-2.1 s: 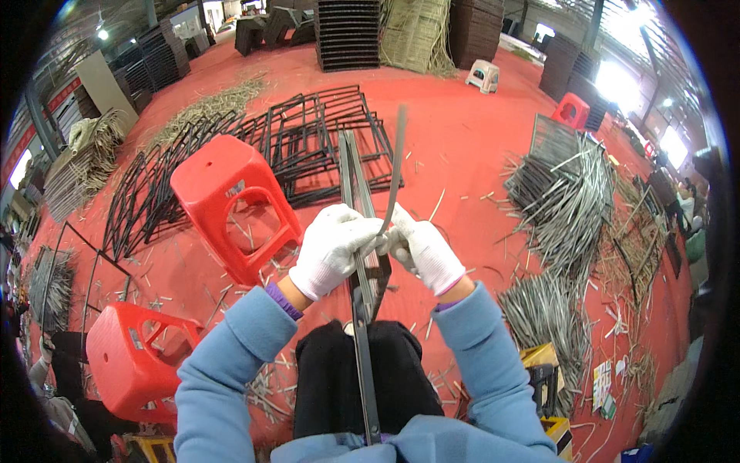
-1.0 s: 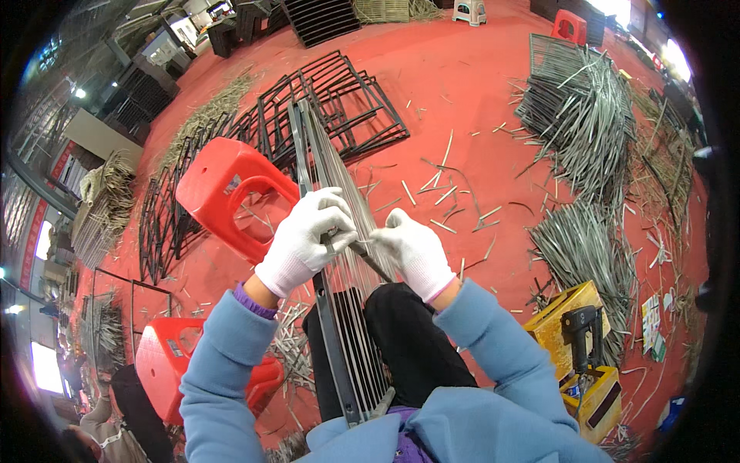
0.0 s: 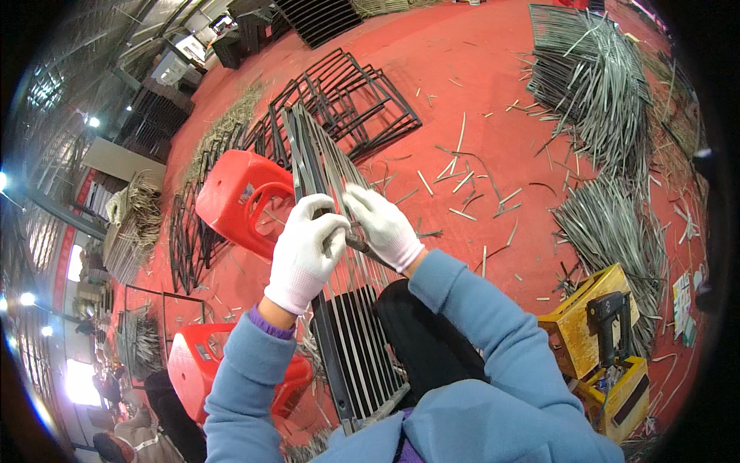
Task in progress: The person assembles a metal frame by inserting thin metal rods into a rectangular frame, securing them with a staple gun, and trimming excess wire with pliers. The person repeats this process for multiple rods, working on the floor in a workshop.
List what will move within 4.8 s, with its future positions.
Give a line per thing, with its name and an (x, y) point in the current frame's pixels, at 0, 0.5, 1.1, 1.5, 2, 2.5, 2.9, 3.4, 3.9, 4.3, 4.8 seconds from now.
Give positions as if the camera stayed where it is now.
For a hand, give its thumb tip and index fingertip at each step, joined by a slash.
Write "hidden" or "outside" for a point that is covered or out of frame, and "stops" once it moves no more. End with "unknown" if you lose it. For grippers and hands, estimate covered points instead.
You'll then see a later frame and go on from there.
metal frame with woven gray strips: (338, 264) (342, 267) (349, 257) (341, 242) (345, 247) (352, 245) (363, 246) (375, 256) (374, 260) (374, 262) (355, 263)
black pneumatic staple gun: (610, 321) (610, 321) (610, 321) (610, 321) (610, 321) (610, 321) (609, 321) (609, 289) (316, 240) (310, 242) (609, 268)
left hand: (341, 234)/(344, 225) (338, 224)/(345, 236) (315, 208)/(338, 203) (306, 235)/(330, 253) (312, 254)/(311, 227) (340, 257)/(337, 247) (339, 251)/(340, 243) (342, 240)/(345, 235) (348, 242)/(349, 237) (343, 242)/(347, 238) (321, 254)/(329, 238)
right hand: (353, 218)/(345, 204) (366, 259)/(373, 275) (343, 278)/(348, 272) (359, 221)/(355, 207) (331, 271)/(313, 263) (334, 280)/(321, 272) (598, 306)/(617, 289) (613, 307)/(612, 304) (402, 282)/(408, 274) (386, 285)/(399, 282) (608, 292)/(614, 280)

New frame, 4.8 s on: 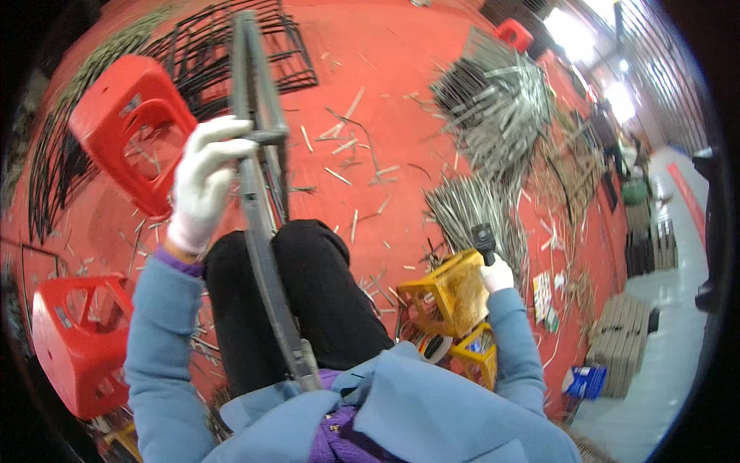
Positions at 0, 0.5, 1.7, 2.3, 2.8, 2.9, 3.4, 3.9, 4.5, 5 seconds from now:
metal frame with woven gray strips: (260, 191) (260, 193) (256, 192) (256, 188) (256, 188) (256, 188) (271, 178) (358, 95) (340, 84) (261, 175)
black pneumatic staple gun: (486, 245) (487, 288) stops
silver metal shears: hidden (360, 295) (309, 171) (303, 183) (322, 177) (365, 195) hidden hidden hidden hidden
left hand: (233, 170)/(249, 151) (201, 205)/(187, 140) (237, 168)/(218, 140) (213, 165)/(210, 148) (196, 180)/(197, 171) (205, 162)/(205, 153) (289, 73)/(269, 77) (374, 62)/(363, 0) (230, 74)/(227, 44) (296, 284)/(255, 238)
right hand: (483, 266)/(488, 258) (368, 315)/(373, 307) (342, 195)/(335, 144) (341, 198)/(332, 153) (353, 211)/(354, 169) (362, 216)/(371, 185) (372, 300)/(376, 293) (449, 169)/(473, 154) (408, 126)/(413, 92) (224, 97)/(249, 70)

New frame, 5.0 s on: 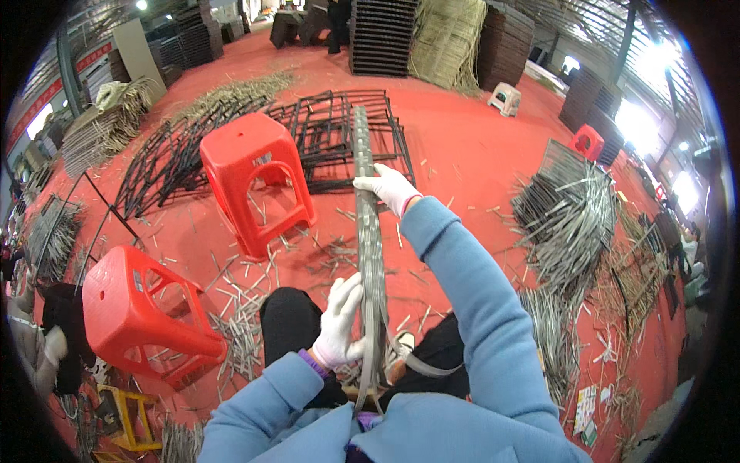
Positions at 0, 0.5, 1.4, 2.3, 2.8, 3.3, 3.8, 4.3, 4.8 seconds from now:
metal frame with woven gray strips: (369, 249) (372, 235) (382, 213) (380, 202) (381, 203) (384, 201) stops
left hand: (375, 329)/(360, 286) (394, 268)/(391, 243) (397, 284)/(392, 267) (406, 269)/(399, 270) (402, 274)/(396, 263) (390, 281)/(402, 263) (384, 278)/(401, 265) (384, 268)/(391, 262) (393, 278)/(395, 262)
right hand: (352, 185)/(370, 168) (390, 376)/(364, 352) (413, 316)/(414, 298) (381, 323)/(368, 340) (393, 319)/(394, 324) (388, 311)/(377, 322) (405, 319)/(401, 323) (407, 291)/(389, 302) (409, 298)/(391, 293)

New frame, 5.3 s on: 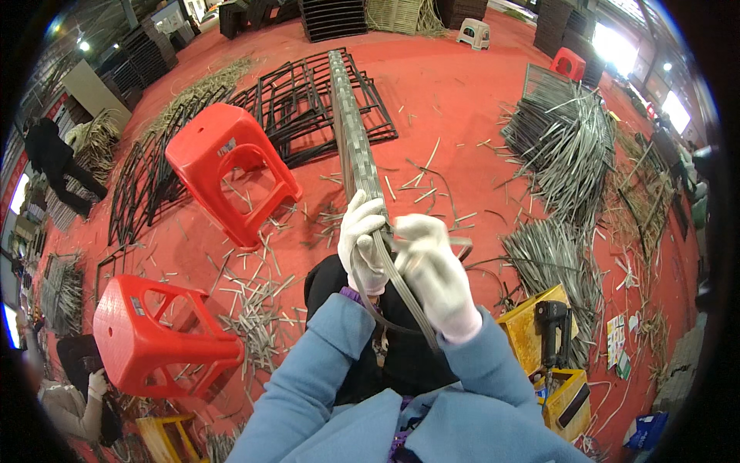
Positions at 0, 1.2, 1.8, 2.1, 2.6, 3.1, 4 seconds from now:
metal frame with woven gray strips: (354, 150) (364, 148) (369, 172) (371, 172) (370, 178) (370, 179) (343, 185)
black pneumatic staple gun: (553, 328) (553, 328) (553, 321) (555, 312) (483, 392) (398, 328) (523, 327)
left hand: (364, 240)/(378, 217) (368, 240)/(381, 216) (374, 259)/(385, 259) (391, 257)/(408, 260) (386, 261)/(384, 263) (374, 264)/(378, 256) (405, 332)/(404, 323)
right hand: (410, 258)/(399, 260) (423, 267)/(406, 291) (542, 347)/(558, 342) (549, 334)/(556, 324) (468, 385)/(467, 355) (412, 347)/(413, 298) (529, 339)/(532, 354)

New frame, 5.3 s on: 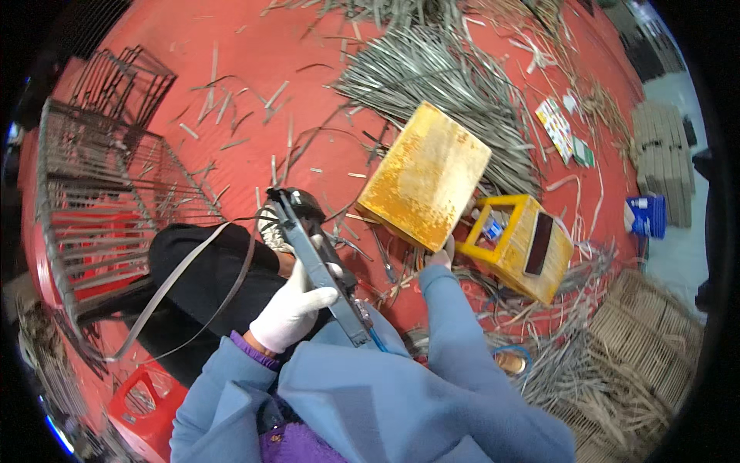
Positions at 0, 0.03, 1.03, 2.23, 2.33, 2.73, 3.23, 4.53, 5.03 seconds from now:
metal frame with woven gray strips: (116, 208) (116, 208) (116, 208) (116, 208) (116, 208) (116, 208) (116, 208) (97, 226) (87, 235)
black pneumatic staple gun: (314, 255) (312, 254) (313, 260) (315, 255) (318, 254) (337, 246) (426, 154) (438, 169) (438, 169)
silver metal shears: (291, 266) (291, 266) (291, 266) (291, 266) (291, 266) (291, 266) (291, 266) (310, 233) (141, 284)
left hand: (335, 292)/(322, 241) (338, 293)/(324, 241) (353, 309)/(339, 235) (344, 285)/(352, 245) (344, 281)/(354, 249) (345, 300)/(355, 249) (265, 352)/(282, 337) (138, 312)/(146, 300) (144, 317)/(153, 308)
right hand: (433, 250)/(434, 236) (434, 248)/(438, 234) (298, 199)/(293, 191) (292, 199)/(293, 185) (295, 199)/(297, 184) (361, 215)/(347, 226) (434, 179)/(446, 159) (322, 227)/(310, 237) (167, 286)/(184, 248)

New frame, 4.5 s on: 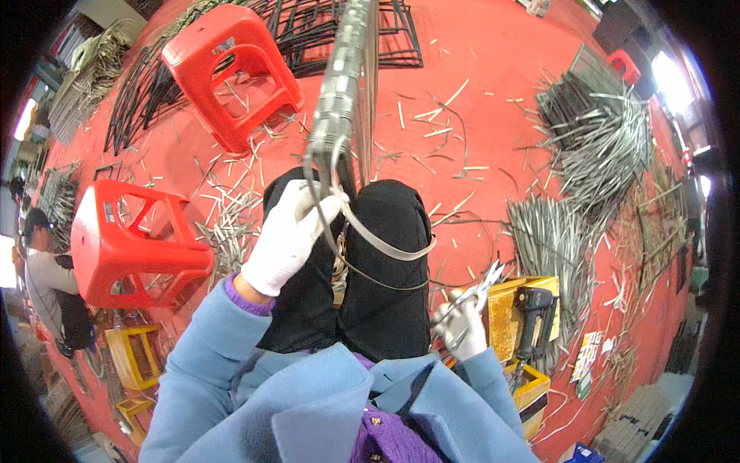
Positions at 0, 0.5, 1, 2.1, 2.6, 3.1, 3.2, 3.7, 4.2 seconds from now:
metal frame with woven gray strips: (345, 98) (340, 93) (337, 85) (380, 38) (352, 31) (342, 86) (336, 68) (356, 63) (366, 66)
silver metal shears: (475, 294) (399, 209) (418, 218) hidden hidden hidden hidden hidden hidden
left hand: (330, 204)/(335, 202) (324, 211)/(333, 214) (315, 212)/(304, 180) outside (340, 125)/(369, 70) (355, 212)/(365, 194) (374, 169)/(382, 149) (359, 165)/(389, 153) (322, 175)/(350, 167)
right hand: (472, 294)/(451, 290) (418, 237)/(416, 217) (447, 244)/(432, 238) (375, 148)/(374, 153) (372, 7)/(354, 31) (388, 97)/(387, 101) (378, 190)/(386, 178) (410, 116)/(390, 160) (342, 195)/(352, 191)

